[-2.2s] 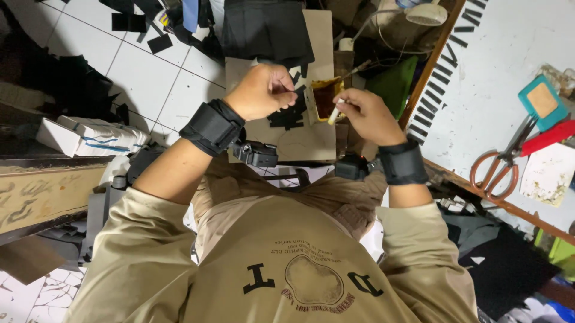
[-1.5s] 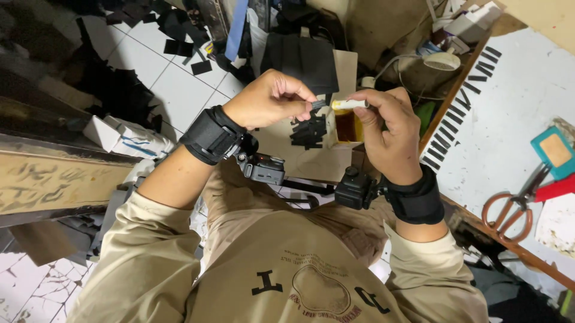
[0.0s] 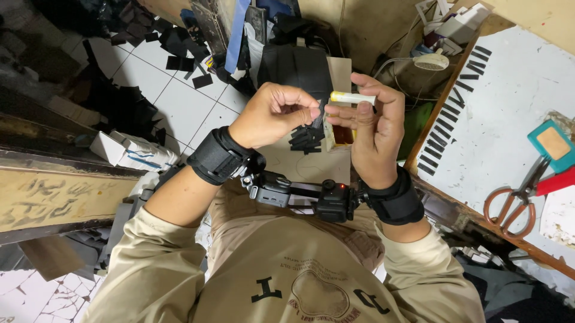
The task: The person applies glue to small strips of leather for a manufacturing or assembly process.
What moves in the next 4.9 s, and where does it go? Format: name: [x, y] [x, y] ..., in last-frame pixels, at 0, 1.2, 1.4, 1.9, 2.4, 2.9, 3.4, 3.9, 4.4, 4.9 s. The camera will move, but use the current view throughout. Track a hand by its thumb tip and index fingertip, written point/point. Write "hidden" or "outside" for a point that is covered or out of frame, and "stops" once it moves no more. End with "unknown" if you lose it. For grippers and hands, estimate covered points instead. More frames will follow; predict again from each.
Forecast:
white glue applicator stick: [352, 98] [333, 107] [329, 106] [330, 108] [404, 97] [339, 117] [350, 108] [334, 116] [348, 110] [409, 128]
small black leather strip: [321, 109] [308, 112] [308, 114] [307, 114] [309, 100] [321, 98] [316, 97] [320, 96] [319, 96] [323, 78]
left hand: [315, 115]/[319, 112] [308, 108]/[316, 111] [308, 111]/[316, 112] [308, 108]/[314, 112] [303, 101]/[306, 97] [313, 98]/[316, 99] [309, 98]/[311, 100] [311, 99]/[314, 99] [310, 97]/[313, 99] [314, 76]/[316, 78]
right hand: [365, 102]/[365, 90] [338, 108]/[340, 98] [334, 107]/[333, 97] [335, 111]/[336, 100] [402, 102]/[407, 94] [345, 119]/[347, 109] [352, 111]/[353, 102] [339, 119]/[339, 109] [351, 113]/[355, 102] [415, 133]/[417, 123]

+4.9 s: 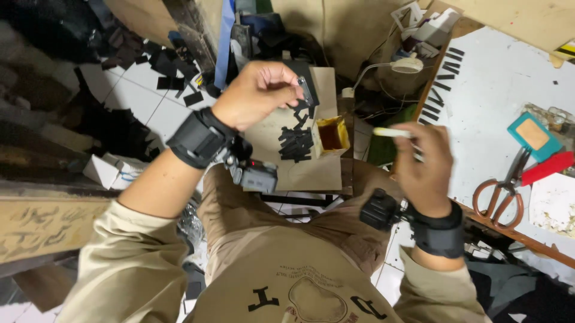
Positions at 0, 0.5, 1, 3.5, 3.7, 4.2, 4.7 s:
white glue applicator stick: [393, 133] [511, 202] [512, 195] [527, 196] [536, 172] [522, 199] [507, 228]
small black leather strip: [305, 91] [410, 43] hidden hidden [491, 17] stops
left hand: [298, 89]/[300, 90] [374, 34]/[380, 36] [445, 23]/[446, 24] unknown
right hand: [399, 138]/[399, 129] [520, 207]/[522, 205] [520, 199]/[520, 198] [536, 203]/[538, 202] [545, 176]/[544, 176] [528, 193]/[525, 195] [527, 231]/[526, 233]

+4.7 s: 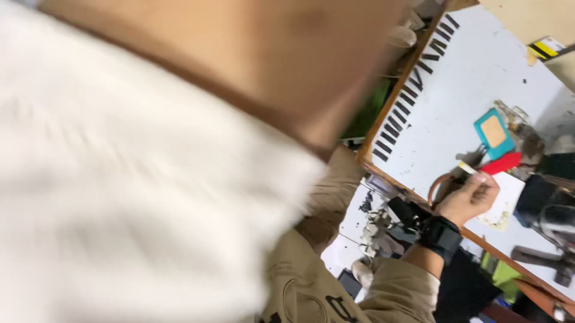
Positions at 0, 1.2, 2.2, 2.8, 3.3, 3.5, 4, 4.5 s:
white glue applicator stick: [470, 170] [373, 104] [286, 103] [292, 102] [294, 101] [304, 87] [238, 111] [244, 116]
small black leather strip: hidden hidden [239, 117] [242, 123] [237, 127] [226, 120] [224, 118] [229, 127]
left hand: [317, 27]/[310, 22] [254, 106]/[254, 104] [236, 123]/[237, 118] [236, 129]/[241, 123] [227, 134]/[235, 126] [218, 128]/[225, 125] [220, 127]/[221, 121] [220, 132]/[227, 125]
right hand: [490, 169]/[489, 170] [381, 105]/[382, 97] [288, 100]/[285, 95] [294, 98]/[290, 93] [299, 101]/[293, 91] [309, 88]/[312, 80] [252, 114]/[249, 96] [257, 118]/[255, 103]

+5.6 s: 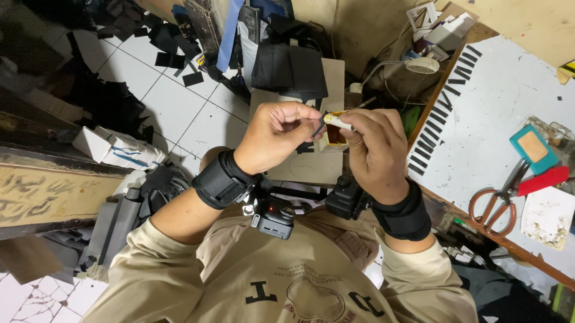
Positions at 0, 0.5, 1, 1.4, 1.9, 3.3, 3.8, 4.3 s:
white glue applicator stick: [340, 122] [341, 121] [421, 111] [351, 132] [333, 130] [449, 176] [506, 229] [502, 234]
small black leather strip: [319, 126] [320, 126] [313, 113] [321, 115] [321, 114] [383, 134] hidden hidden
left hand: [314, 124]/[322, 121] [315, 123]/[322, 121] [307, 116]/[310, 111] [312, 118]/[316, 113] [313, 120]/[317, 115] [371, 131]/[371, 128] [422, 166]/[422, 163] [425, 163]/[424, 164]
right hand: [343, 125]/[347, 114] [346, 123]/[352, 113] [420, 113]/[426, 111] [358, 131]/[364, 125] [335, 134]/[338, 124] [450, 184]/[453, 174] [514, 234]/[514, 235] [508, 239]/[508, 238]

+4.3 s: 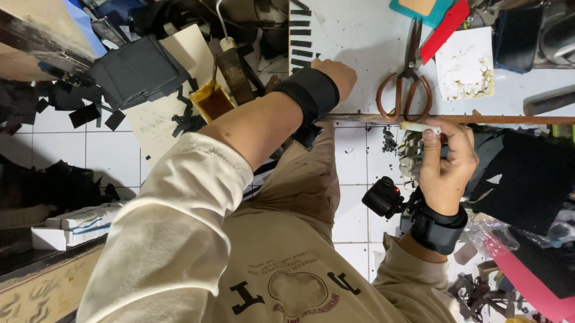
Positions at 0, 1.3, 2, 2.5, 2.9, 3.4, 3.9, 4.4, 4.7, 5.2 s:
white glue applicator stick: [420, 127] [305, 118] [238, 121] [235, 121] [222, 112] [223, 111] [226, 112] [220, 111] [185, 118] [168, 135]
small black leather strip: hidden hidden hidden hidden hidden [191, 137] [178, 150] stops
left hand: [338, 88]/[340, 88] [131, 133]/[136, 149] [161, 154]/[160, 142] [196, 141]/[195, 136] [209, 132]/[209, 128] [195, 139]/[190, 133] [181, 154]/[177, 149] [171, 156]/[177, 150] stops
right hand: [427, 129]/[430, 127] [315, 116]/[318, 112] [238, 120]/[243, 113] [236, 120]/[238, 113] [226, 109]/[222, 103] [223, 109]/[221, 105] [226, 107]/[223, 103] [221, 112]/[217, 107] [191, 115]/[191, 104] [176, 133]/[172, 120]

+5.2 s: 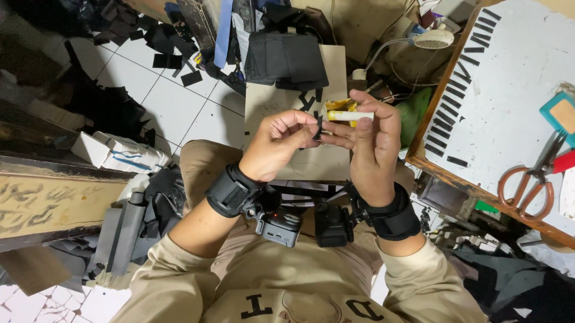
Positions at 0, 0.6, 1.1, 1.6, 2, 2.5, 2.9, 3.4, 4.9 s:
white glue applicator stick: [350, 116] [344, 124] [339, 122] [342, 129] [344, 127] [409, 125] [344, 136] [328, 135] [330, 133]
left hand: [312, 128]/[317, 126] [310, 129]/[318, 123] [310, 130]/[319, 127] [310, 130]/[320, 125] [307, 128]/[315, 125] [303, 127]/[310, 119] [305, 126]/[308, 117] [307, 126]/[311, 119] [310, 137]/[315, 133]
right hand: [364, 118]/[362, 107] [350, 123]/[352, 114] [345, 124]/[345, 114] [349, 128]/[352, 119] [350, 129]/[348, 120] [412, 124]/[416, 120] [350, 135]/[354, 129] [331, 137]/[332, 129] [334, 135]/[335, 126]

